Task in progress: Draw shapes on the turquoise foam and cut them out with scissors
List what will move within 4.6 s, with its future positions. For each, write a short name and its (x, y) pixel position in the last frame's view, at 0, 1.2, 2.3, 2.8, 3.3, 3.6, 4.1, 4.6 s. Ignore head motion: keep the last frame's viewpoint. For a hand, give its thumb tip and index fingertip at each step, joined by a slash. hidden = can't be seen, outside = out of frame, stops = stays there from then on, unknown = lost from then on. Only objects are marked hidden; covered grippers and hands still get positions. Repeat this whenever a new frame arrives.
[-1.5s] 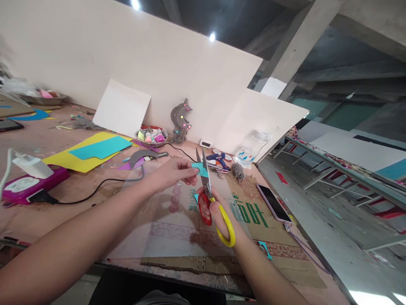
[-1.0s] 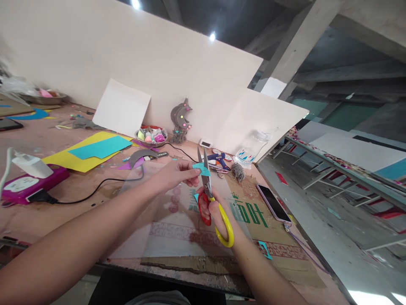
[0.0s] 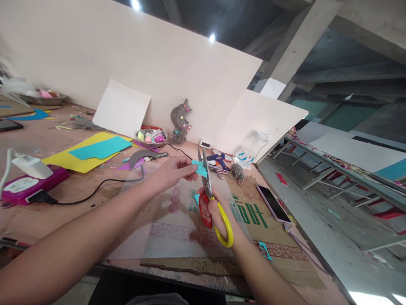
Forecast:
small turquoise foam cutout: (200, 169) (194, 166) (194, 162) (196, 166) (196, 166) (195, 166) (196, 163) (197, 163)
left hand: (202, 166)/(195, 172) (195, 161)/(190, 166) (196, 160)/(190, 165) (196, 166)/(191, 171) (196, 165)/(191, 171) (197, 163)/(192, 169) (197, 161)/(192, 167) (196, 160)/(190, 165)

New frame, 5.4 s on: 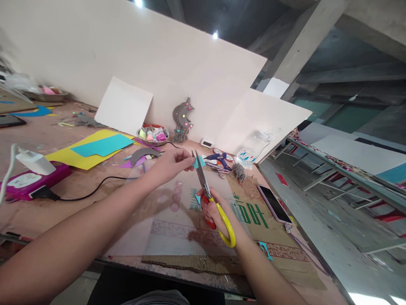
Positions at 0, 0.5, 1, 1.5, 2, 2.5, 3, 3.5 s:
left hand: (197, 159)/(192, 164) (202, 168)/(195, 174) (206, 172)/(199, 179) (205, 171)/(199, 179) (202, 168)/(196, 175) (199, 163)/(194, 171) (196, 159)/(193, 167) (198, 157)/(193, 164)

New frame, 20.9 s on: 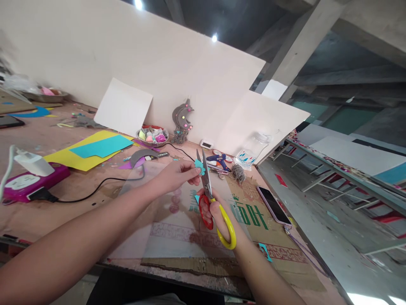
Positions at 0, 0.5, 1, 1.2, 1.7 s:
left hand: (203, 170)/(198, 180) (202, 169)/(197, 179) (200, 167)/(196, 175) (200, 167)/(195, 175) (198, 163)/(194, 171)

